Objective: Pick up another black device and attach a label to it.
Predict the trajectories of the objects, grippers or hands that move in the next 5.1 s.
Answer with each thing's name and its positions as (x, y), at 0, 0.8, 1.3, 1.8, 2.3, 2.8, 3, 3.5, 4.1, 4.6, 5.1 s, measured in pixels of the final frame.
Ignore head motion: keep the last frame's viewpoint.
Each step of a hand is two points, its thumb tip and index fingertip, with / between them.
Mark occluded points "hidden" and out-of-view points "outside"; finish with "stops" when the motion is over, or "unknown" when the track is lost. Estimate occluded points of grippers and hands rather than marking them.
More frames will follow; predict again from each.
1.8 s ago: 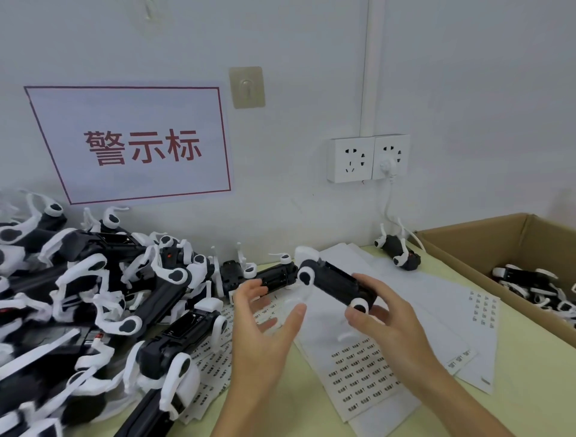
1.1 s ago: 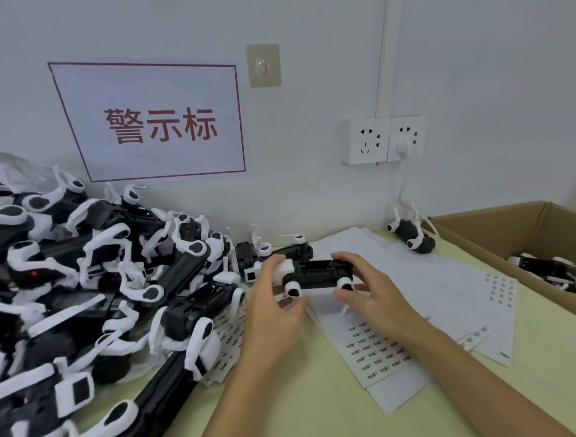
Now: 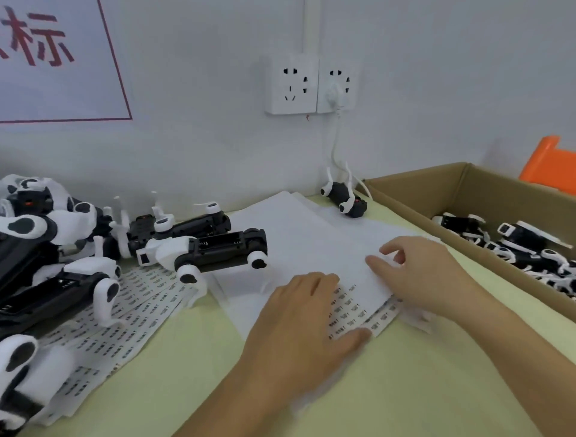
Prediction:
white label sheet: (301, 268) (307, 265) (302, 254) (301, 253) (299, 253) (301, 253) (301, 252) (299, 251) (299, 249) (300, 250) (303, 253)
left hand: (372, 321)/(347, 269) (365, 296)/(344, 279) (339, 271)/(346, 274) (331, 266)/(339, 275) (325, 273)/(333, 281) (332, 262)/(333, 275) (325, 267)/(331, 275) (319, 274)/(325, 287) (316, 273)/(322, 268) (318, 263)/(321, 270) (311, 270)/(321, 284)
right hand: (364, 253)/(377, 248) (355, 283)/(349, 266) (344, 272)/(343, 246) (336, 265)/(347, 236) (331, 267)/(343, 238) (333, 268)/(344, 238) (333, 269)/(343, 239) (329, 266)/(345, 239) (328, 263)/(346, 236) (329, 259)/(352, 234) (342, 255)/(363, 229)

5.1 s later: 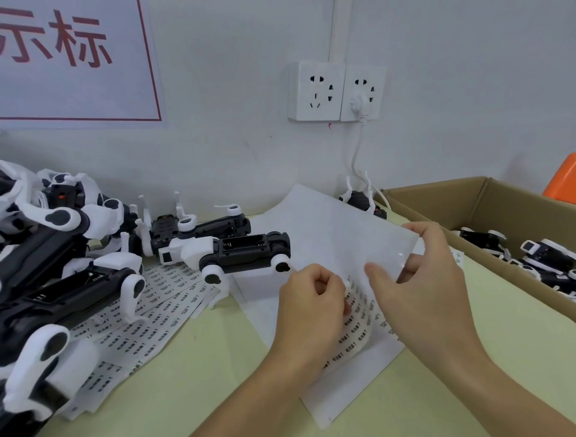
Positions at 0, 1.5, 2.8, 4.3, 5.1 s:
black and white robot dog toy: (240, 253) (240, 253) (240, 253) (261, 240) (314, 283)
white label sheet: (326, 259) (327, 272) stops
left hand: (333, 277)/(344, 292) (334, 265)/(349, 276) (339, 269)/(346, 279) (283, 249)/(268, 228) (347, 293)/(357, 232)
right hand: (367, 263)/(393, 237) (361, 271)/(346, 275) (352, 268)/(347, 274) (354, 257)/(350, 267) (348, 270)/(350, 286)

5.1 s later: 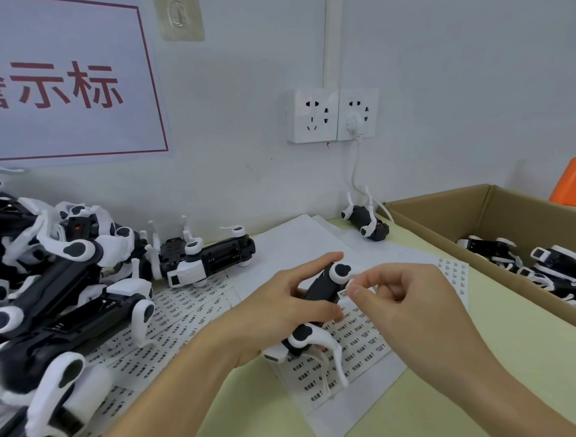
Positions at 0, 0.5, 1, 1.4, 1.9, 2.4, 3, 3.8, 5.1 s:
left hand: (347, 312)/(355, 251) (348, 312)/(362, 250) (350, 303)/(362, 246) (348, 294)/(358, 242) (347, 292)/(361, 249) (348, 296)/(368, 257) (347, 292)/(368, 258) (346, 297)/(368, 256) (330, 312)/(360, 263)
right hand: (348, 288)/(349, 305) (349, 290)/(352, 309) (347, 291)/(351, 311) (345, 290)/(351, 309) (346, 291)/(351, 308) (345, 294)/(347, 301) (344, 303)/(348, 302) (363, 277)/(367, 300) (351, 316)/(319, 305)

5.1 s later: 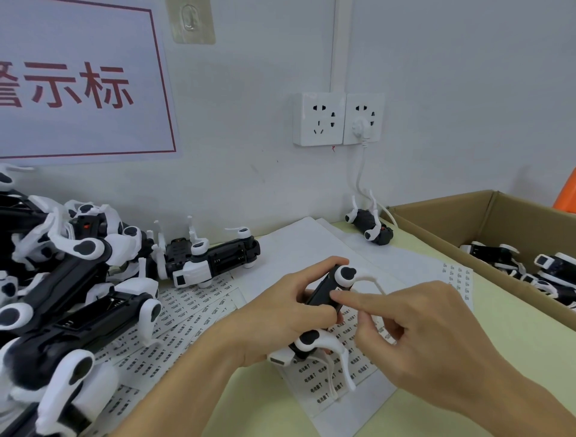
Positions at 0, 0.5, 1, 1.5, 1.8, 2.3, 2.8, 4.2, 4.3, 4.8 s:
black and white robot dog toy: (320, 305) (319, 296) (330, 308) (331, 313) (329, 313) (325, 311) (318, 313) outside outside hidden
left hand: (337, 315)/(368, 266) (340, 279)/(349, 252) (340, 283)/(359, 270) (339, 307)/(359, 264) (338, 306)/(357, 264) (334, 303)/(353, 260) (335, 298)/(350, 265) (321, 293)/(345, 294) (317, 288)/(341, 295) (323, 333)/(353, 323)
right hand: (359, 319)/(326, 307) (359, 293)/(374, 327) (345, 286)/(337, 317) (342, 287)/(360, 332) (336, 287)/(345, 330) (332, 295)/(348, 331) (374, 337)/(351, 341) outside outside (455, 232)/(436, 227)

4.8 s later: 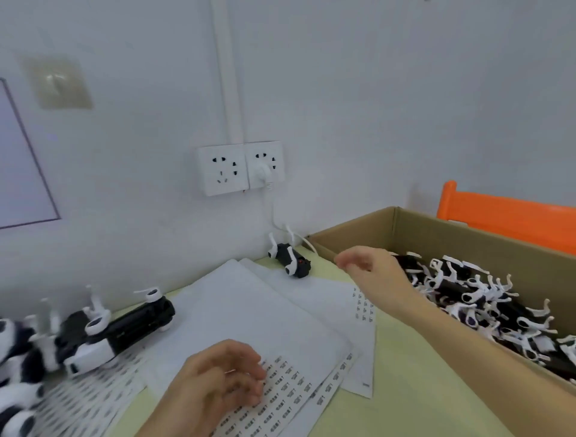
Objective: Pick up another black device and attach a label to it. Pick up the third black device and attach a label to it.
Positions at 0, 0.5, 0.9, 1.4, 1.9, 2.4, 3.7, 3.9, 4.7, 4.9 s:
black and white robot dog toy: (126, 332) (126, 332) (127, 330) (145, 309) (154, 337) (139, 354) (128, 351) stops
white label sheet: (252, 337) (252, 337) (252, 337) (252, 337) (252, 337) (252, 337) (252, 337) (252, 337) (227, 337) (227, 336)
left hand: (228, 399)/(258, 378) (140, 359)/(153, 369) (110, 412)/(129, 399) (122, 406)/(134, 403) (114, 377)/(61, 342) (96, 382)/(72, 339) (277, 406)/(262, 346) (273, 399)/(262, 349) (248, 369)/(247, 341) (243, 380)/(249, 363)
right hand: (348, 263)/(332, 261) (179, 349)/(149, 351) (154, 335)/(131, 306) (131, 328)/(126, 298) (144, 348)/(131, 334) (167, 374)/(169, 308) (295, 329)/(318, 320) (298, 323)/(315, 321) (267, 343)/(265, 359) (259, 350)/(257, 366)

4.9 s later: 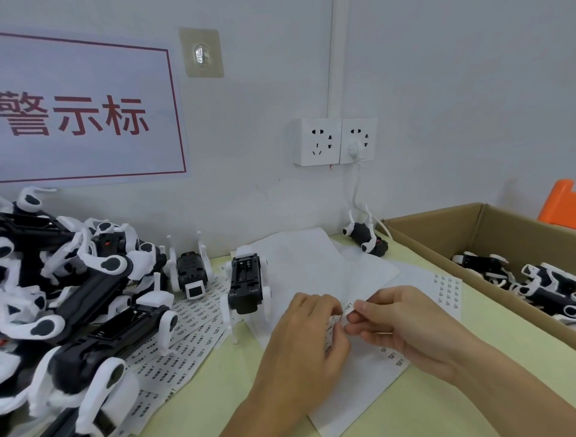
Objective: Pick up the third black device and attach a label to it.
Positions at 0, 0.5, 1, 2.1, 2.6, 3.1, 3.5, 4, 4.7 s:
left hand: (345, 325)/(345, 314) (338, 311)/(346, 316) (335, 309)/(340, 320) (330, 313)/(335, 325) (329, 313)/(340, 320) (333, 308)/(341, 325) (331, 310)/(337, 333) (317, 313)/(323, 334) (314, 301)/(323, 312)
right hand: (352, 306)/(349, 320) (341, 306)/(342, 325) (341, 312)/(334, 329) (342, 313)/(336, 331) (342, 312)/(336, 330) (343, 308)/(337, 328) (343, 309)/(339, 328) (350, 304)/(362, 327) (333, 308)/(316, 313)

